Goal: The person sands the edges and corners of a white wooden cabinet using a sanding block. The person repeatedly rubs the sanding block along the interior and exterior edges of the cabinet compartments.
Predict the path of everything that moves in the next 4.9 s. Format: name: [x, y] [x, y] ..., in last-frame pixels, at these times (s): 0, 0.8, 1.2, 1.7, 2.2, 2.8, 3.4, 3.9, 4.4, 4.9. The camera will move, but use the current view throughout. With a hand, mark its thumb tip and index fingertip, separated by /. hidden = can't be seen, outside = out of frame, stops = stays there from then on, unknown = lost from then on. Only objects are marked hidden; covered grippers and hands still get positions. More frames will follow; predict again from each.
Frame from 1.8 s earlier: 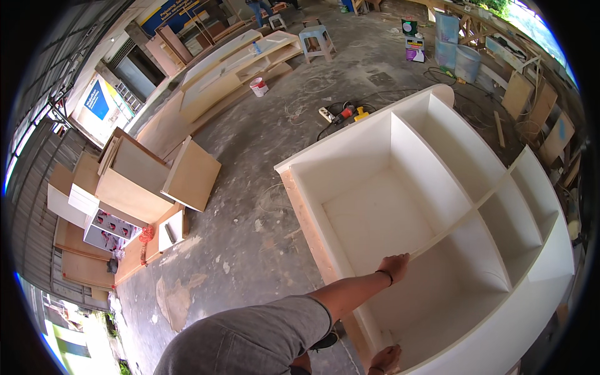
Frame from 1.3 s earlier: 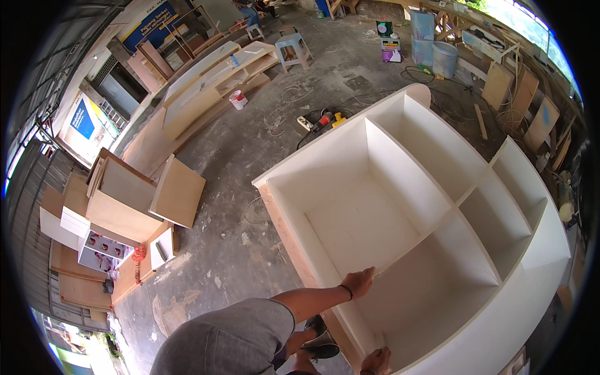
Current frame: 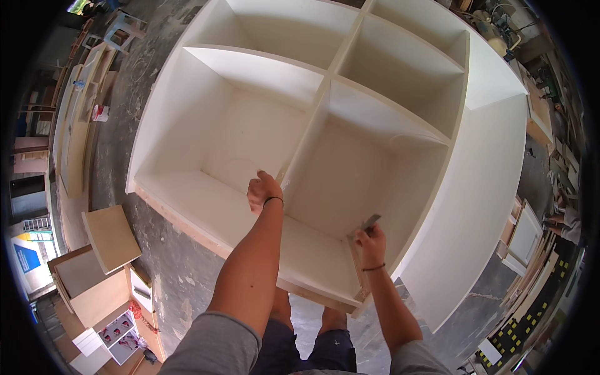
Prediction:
small flat metal blade: [370, 222] [326, 63] [307, 112] [325, 63] [334, 87] [324, 83] [337, 68] [321, 90] [327, 78] [321, 75]
right hand: [359, 229]/[361, 230] [337, 72]/[331, 69] [313, 124]/[305, 115] [336, 75]/[329, 69] [336, 94]/[332, 85] [330, 92]/[323, 83] [338, 78]/[338, 69] [323, 100]/[319, 89] [327, 86]/[325, 75] [328, 86]/[324, 76]

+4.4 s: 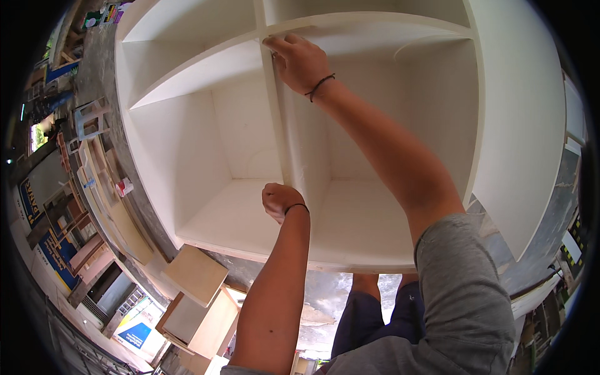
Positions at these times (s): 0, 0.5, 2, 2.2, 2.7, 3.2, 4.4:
small flat metal blade: [272, 49] [261, 52] hidden [279, 148] [272, 73] [274, 59] hidden
left hand: [268, 189]/[279, 188] [266, 187]/[279, 185] [236, 231]/[238, 231] stops
right hand: [277, 57]/[266, 47] [279, 57]/[265, 50] [281, 46]/[267, 36] [293, 154]/[274, 156] [285, 85]/[266, 78] [279, 60]/[263, 51] [281, 59]/[263, 50]

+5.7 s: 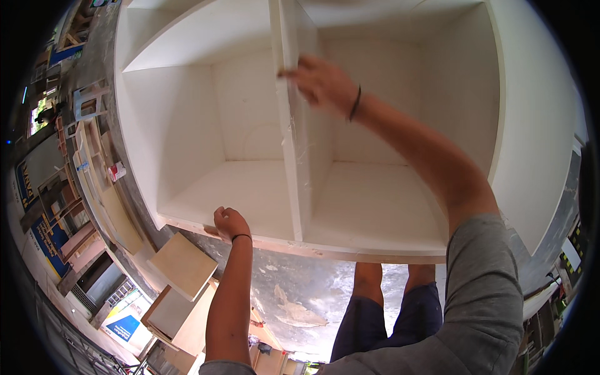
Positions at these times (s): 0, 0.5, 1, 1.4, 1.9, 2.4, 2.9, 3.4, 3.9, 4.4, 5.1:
small flat metal blade: [289, 74] [284, 13] outside [284, 37] [284, 63] [281, 91] [286, 117] [294, 156] [301, 195] [296, 148] [286, 43]
right hand: [305, 83]/[281, 79] [293, 26]/[277, 16] [294, 2]/outside [292, 50]/[275, 40] [296, 73]/[275, 64] [294, 98]/[272, 96] [300, 108]/[274, 108] [313, 154]/[285, 161] [313, 192]/[291, 200] [308, 136]/[281, 133] [298, 57]/[275, 40]

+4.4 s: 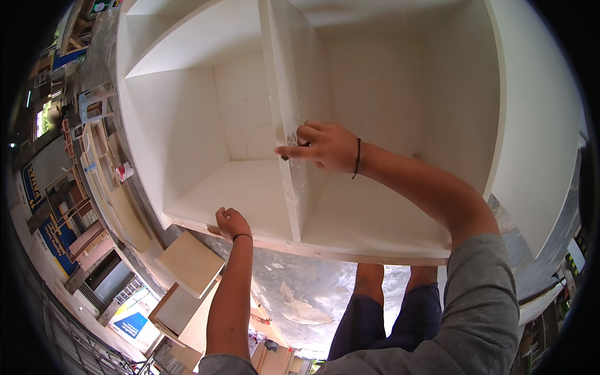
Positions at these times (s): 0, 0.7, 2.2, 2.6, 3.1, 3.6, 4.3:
small flat metal blade: [293, 150] [280, 45] [283, 23] [284, 49] [291, 124] [295, 175] [285, 119]
right hand: [305, 138]/[278, 136] [293, 59]/[268, 43] [294, 33]/[272, 22] [298, 55]/[274, 44] [307, 132]/[280, 130] [313, 180]/[281, 180] [300, 127]/[272, 117]

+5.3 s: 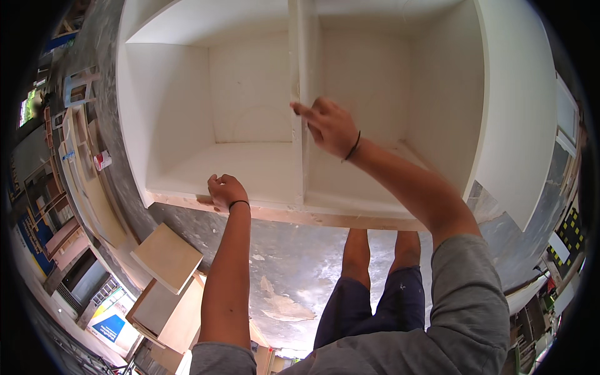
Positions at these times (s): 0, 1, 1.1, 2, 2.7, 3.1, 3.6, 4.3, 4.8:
small flat metal blade: [300, 109] [301, 155] [301, 138] [294, 86] [302, 174] [305, 182] outside outside [347, 147]
right hand: [312, 130]/[291, 119] [313, 151]/[292, 147] [314, 146]/[292, 142] [306, 94]/[285, 82] [311, 164]/[290, 170] [319, 181]/[296, 189] outside outside [360, 157]/[338, 142]

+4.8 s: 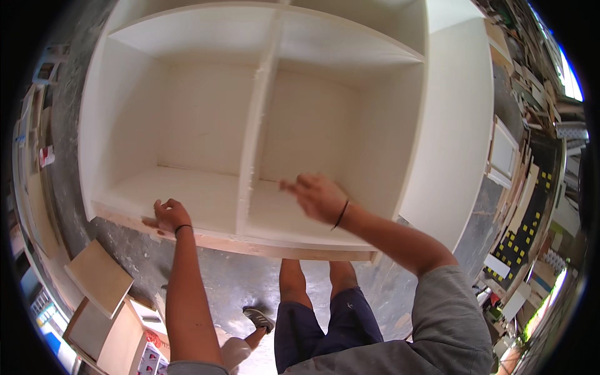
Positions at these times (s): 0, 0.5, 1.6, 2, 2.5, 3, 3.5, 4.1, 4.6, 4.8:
small flat metal blade: [289, 188] [371, 156] [361, 144] [361, 142] [362, 144] [401, 157] [464, 278] [405, 299] [388, 296] [385, 298]
left hand: [166, 204]/[157, 202] [204, 200]/[193, 197] [226, 211]/[210, 205] [223, 207]/[203, 203] [226, 210]/[206, 204] [356, 212]/[344, 188] [406, 220]/[406, 201] [461, 199]/[447, 180] [455, 191]/[451, 180] [456, 193]/[454, 179]
right hand: [299, 198]/[282, 184] [381, 165]/[375, 145] [368, 158]/[366, 156] [366, 156]/[365, 156] [368, 159]/[367, 159] [400, 158]/[402, 152] [463, 278]/[463, 276] [406, 298]/[405, 299] [389, 296]/[388, 295] [385, 297]/[384, 297]

